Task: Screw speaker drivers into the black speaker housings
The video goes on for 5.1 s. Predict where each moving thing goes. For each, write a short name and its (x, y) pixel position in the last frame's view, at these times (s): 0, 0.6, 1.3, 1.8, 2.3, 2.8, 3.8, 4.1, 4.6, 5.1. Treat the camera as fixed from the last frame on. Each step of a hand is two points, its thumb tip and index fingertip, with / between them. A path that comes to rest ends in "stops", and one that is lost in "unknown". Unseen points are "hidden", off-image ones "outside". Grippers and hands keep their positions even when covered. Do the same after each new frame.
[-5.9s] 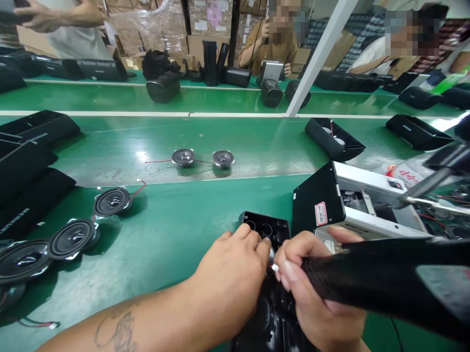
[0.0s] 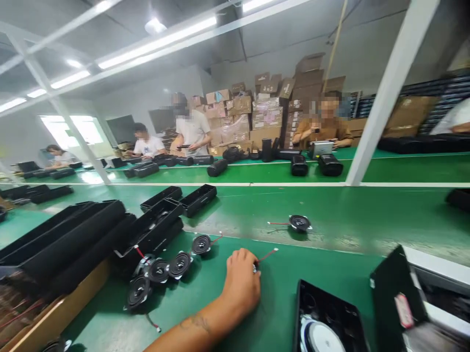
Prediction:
round speaker driver with red wire: (251, 268) (233, 291) (270, 343) outside outside outside outside stops
left hand: (259, 271)/(255, 264) (233, 294)/(245, 296) unknown

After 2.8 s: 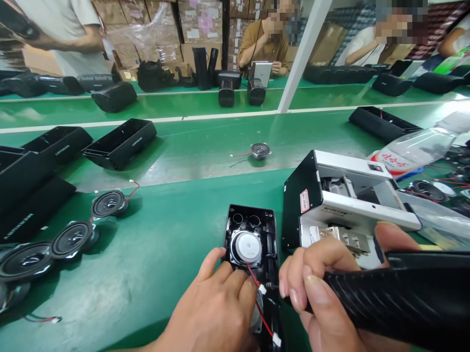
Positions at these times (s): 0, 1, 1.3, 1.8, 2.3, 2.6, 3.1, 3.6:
black electric screwdriver: (386, 296) (397, 308) (399, 311) (402, 312) (410, 321) (405, 304) (394, 303) (397, 321)
left hand: (265, 310)/(252, 291) (260, 308)/(251, 301) (263, 311)/(252, 299) (256, 305)/(255, 297) (258, 311)/(253, 295) (258, 309)/(255, 298) (248, 297)/(253, 301) (250, 301)/(253, 300)
right hand: (306, 264)/(371, 222) (300, 279)/(326, 274) (305, 281)/(352, 248) (313, 277)/(360, 245) (324, 278)/(394, 236) (312, 269)/(385, 231) (286, 277)/(297, 265) (298, 284)/(301, 294)

